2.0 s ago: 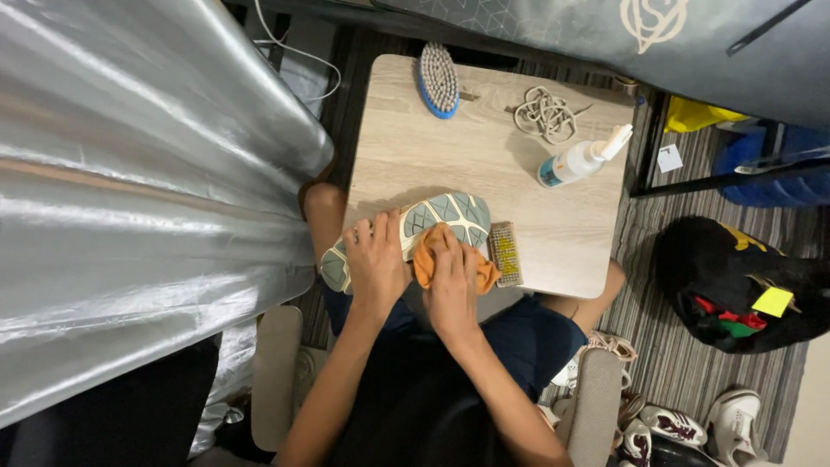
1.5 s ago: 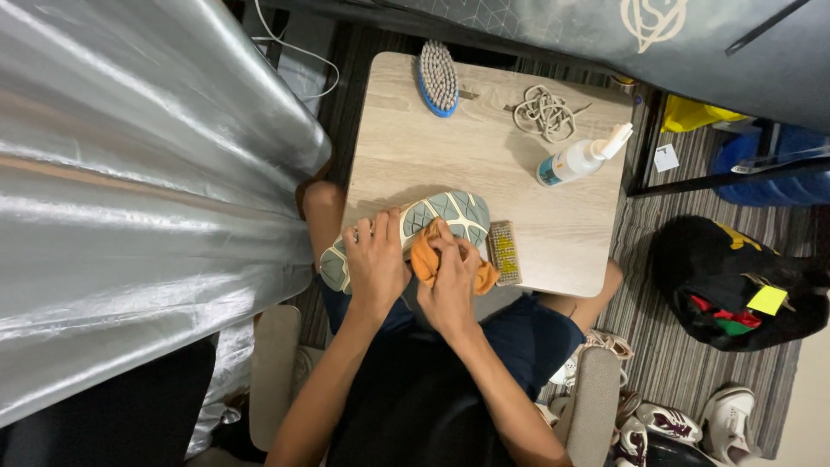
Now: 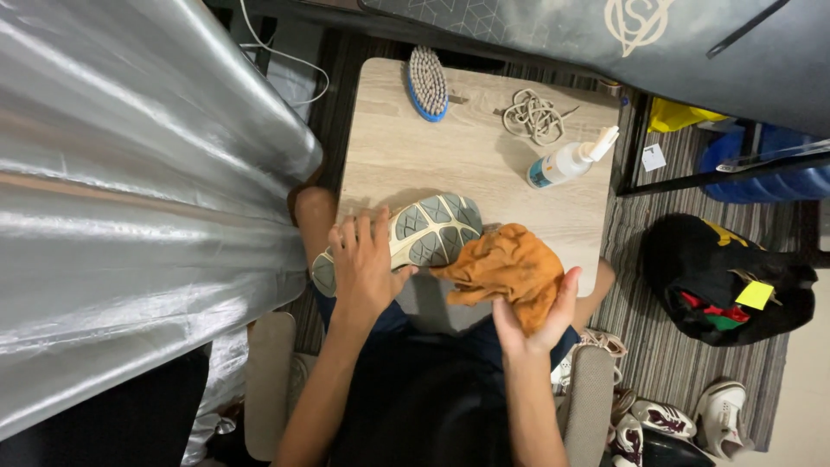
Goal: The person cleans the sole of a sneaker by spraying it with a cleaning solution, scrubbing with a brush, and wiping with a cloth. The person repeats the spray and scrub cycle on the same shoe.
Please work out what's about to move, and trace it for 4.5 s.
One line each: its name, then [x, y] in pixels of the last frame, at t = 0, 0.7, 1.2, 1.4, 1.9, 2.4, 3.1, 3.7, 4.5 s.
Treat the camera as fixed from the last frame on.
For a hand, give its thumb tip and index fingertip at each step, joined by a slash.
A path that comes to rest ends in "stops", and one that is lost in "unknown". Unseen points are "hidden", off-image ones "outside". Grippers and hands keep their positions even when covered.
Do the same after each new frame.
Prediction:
orange cloth: [510, 271] [537, 288] [516, 280] [490, 288] [484, 327] [473, 316] [461, 337] [473, 337] [473, 323]
left hand: [411, 272]/[383, 209] [504, 352]/[486, 276] [463, 320]/[477, 287] [444, 314]/[453, 310] [433, 319]/[420, 295] [463, 331]/[444, 281] [456, 329]/[459, 322] [460, 337]/[460, 327] [452, 334]/[444, 338]
right hand: [579, 269]/[539, 235] [587, 281]/[545, 243] [551, 294]/[571, 253] [488, 311]/[546, 240] [522, 285]/[532, 261] [510, 283]/[492, 290] [452, 355]/[476, 337] [477, 340]/[469, 331] [454, 334]/[454, 338]

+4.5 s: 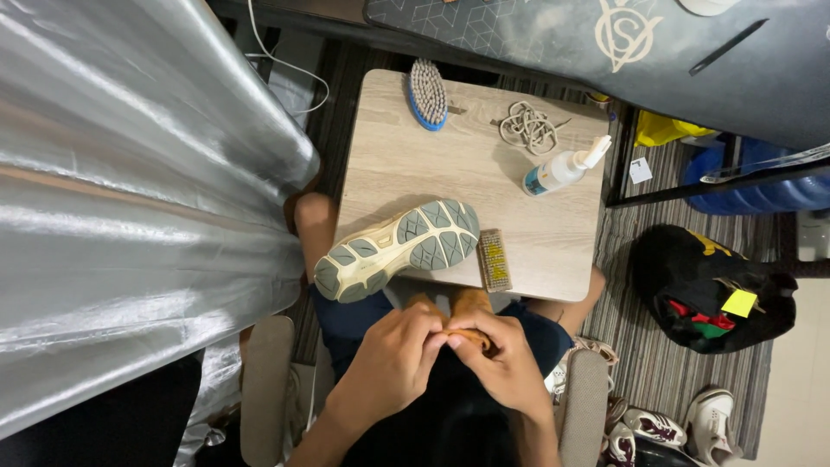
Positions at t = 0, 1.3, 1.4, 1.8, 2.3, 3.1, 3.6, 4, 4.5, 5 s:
beige sneaker with grey tread: [396, 248] [401, 230] stops
orange cloth: [464, 324] [445, 241] [445, 242] [440, 267] [441, 270] [434, 273] [435, 272] [435, 274] [432, 268] [477, 257]
left hand: [443, 334]/[435, 339] [431, 250]/[407, 191] [432, 251]/[407, 191] [434, 250]/[409, 193] [422, 255]/[411, 194] [416, 257]/[410, 194] [417, 254]/[410, 195] [420, 248]/[409, 195] [414, 256]/[410, 195] [423, 242]/[411, 194]
right hand: [445, 335]/[445, 339] [436, 212]/[435, 206] [437, 211]/[437, 208] [436, 208]/[438, 208] [434, 195]/[434, 195] [427, 189]/[429, 193] [431, 197]/[432, 204] [428, 193]/[432, 202] [434, 203]/[436, 209] [420, 194]/[426, 196]

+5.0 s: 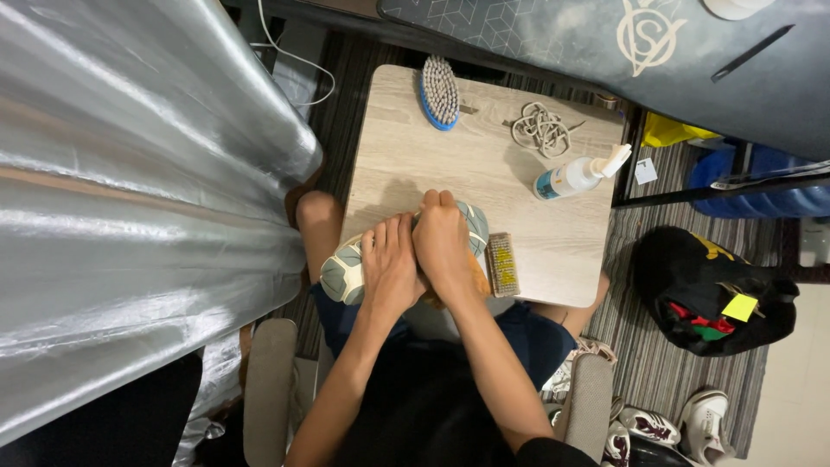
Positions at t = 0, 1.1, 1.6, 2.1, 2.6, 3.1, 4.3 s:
orange cloth: [477, 276] [434, 288] [432, 290] [434, 289] [432, 289] [433, 287] [442, 289]
left hand: [423, 261]/[413, 215] [412, 274]/[410, 208] [404, 273]/[407, 209] [412, 277]/[407, 207] stops
right hand: [421, 211]/[427, 213] [439, 233]/[443, 240] [440, 239]/[441, 237] [447, 247]/[449, 247] [443, 241]/[446, 242] [449, 250]/[451, 252] [456, 259]/[456, 260]

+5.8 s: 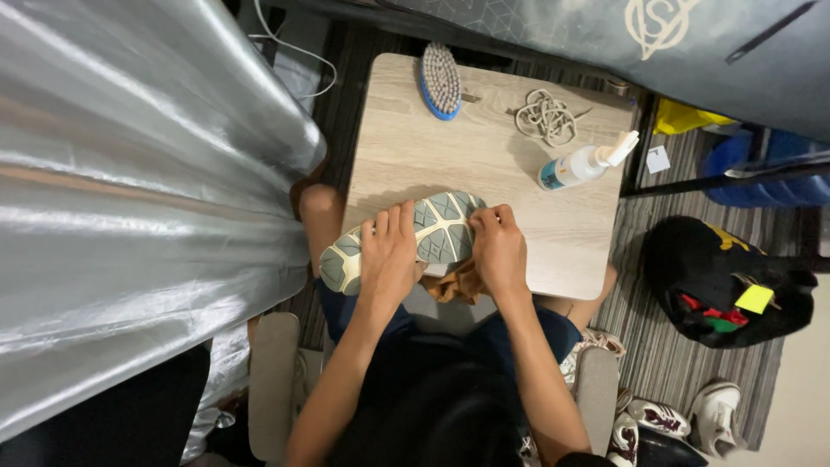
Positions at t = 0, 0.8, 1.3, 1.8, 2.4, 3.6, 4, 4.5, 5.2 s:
orange cloth: [458, 282] [452, 282] [455, 282] [453, 285] [453, 285] [452, 282] [445, 283] [437, 283] [437, 278]
left hand: [417, 266]/[410, 202] [416, 268]/[411, 203] [417, 264]/[412, 201] [418, 263]/[413, 205] [417, 268]/[411, 203] [417, 266]/[413, 202] [415, 266]/[412, 203] [412, 264]/[410, 204] [405, 249]/[409, 201]
right hand: [474, 217]/[477, 223] [470, 223]/[468, 228] [455, 191]/[454, 194] [466, 206]/[455, 192] [467, 219]/[465, 219] [457, 222]/[458, 221] [446, 228]/[444, 228] [446, 240]/[442, 228] [423, 236]/[426, 231]

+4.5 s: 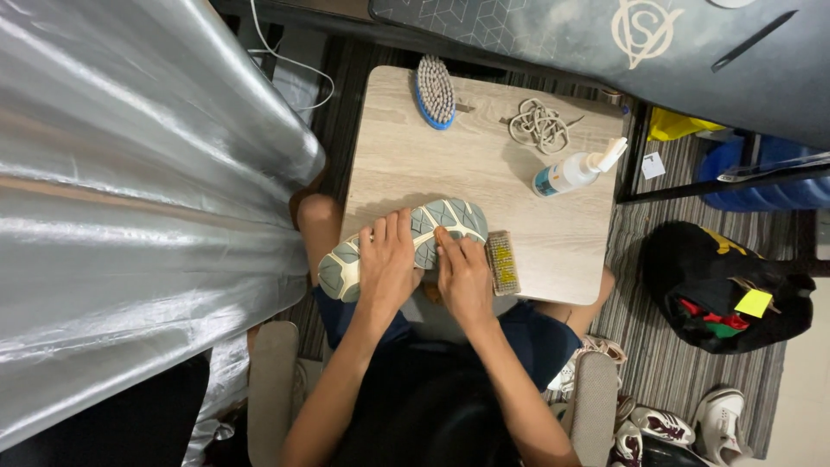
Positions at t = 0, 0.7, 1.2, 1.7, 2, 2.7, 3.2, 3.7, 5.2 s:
orange cloth: [434, 288] [434, 283] [434, 280] [422, 239] [444, 283] [441, 283] [474, 319] [663, 321] [554, 249]
spray bottle with blue label: [572, 171] [572, 171] [572, 171] [572, 171] [572, 171] [572, 171] [572, 171] [572, 171] [465, 330]
left hand: [410, 271]/[407, 211] [403, 255]/[406, 208] [411, 269]/[408, 209] [402, 261]/[406, 208] [417, 264]/[408, 206] [399, 298]/[348, 230] [391, 289]/[347, 229] [395, 286]/[351, 230] [398, 277]/[349, 237]
right hand: [443, 246]/[439, 234] [420, 242]/[423, 238] [438, 234]/[436, 230] [425, 245]/[420, 241] [459, 237]/[456, 229] [452, 234]/[451, 228] [548, 270]/[539, 266] [825, 401]/[766, 323] [447, 303]/[452, 272]

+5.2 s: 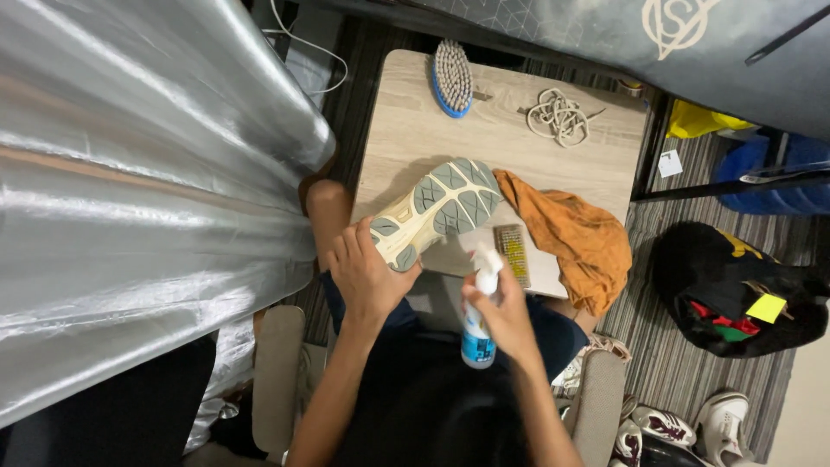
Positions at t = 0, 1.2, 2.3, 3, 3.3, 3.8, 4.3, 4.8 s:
spray bottle with blue label: [481, 315] [470, 286] [559, 205] [559, 143] stops
wooden brush with yellow bristles: [512, 256] [512, 256] [512, 256] [512, 256] [512, 256] [503, 255] [453, 210] [445, 181]
left hand: [414, 260]/[368, 218] [416, 260]/[372, 218] [413, 259]/[373, 214] [411, 262]/[378, 209] [412, 264]/[378, 210] [415, 264]/[385, 215] stops
right hand: [464, 288]/[470, 258] [448, 249]/[450, 233] [566, 181]/[601, 152] [537, 150]/[592, 123] [533, 236]/[557, 224] [480, 258]/[529, 238] [430, 210]/[449, 192] [421, 181]/[443, 172]

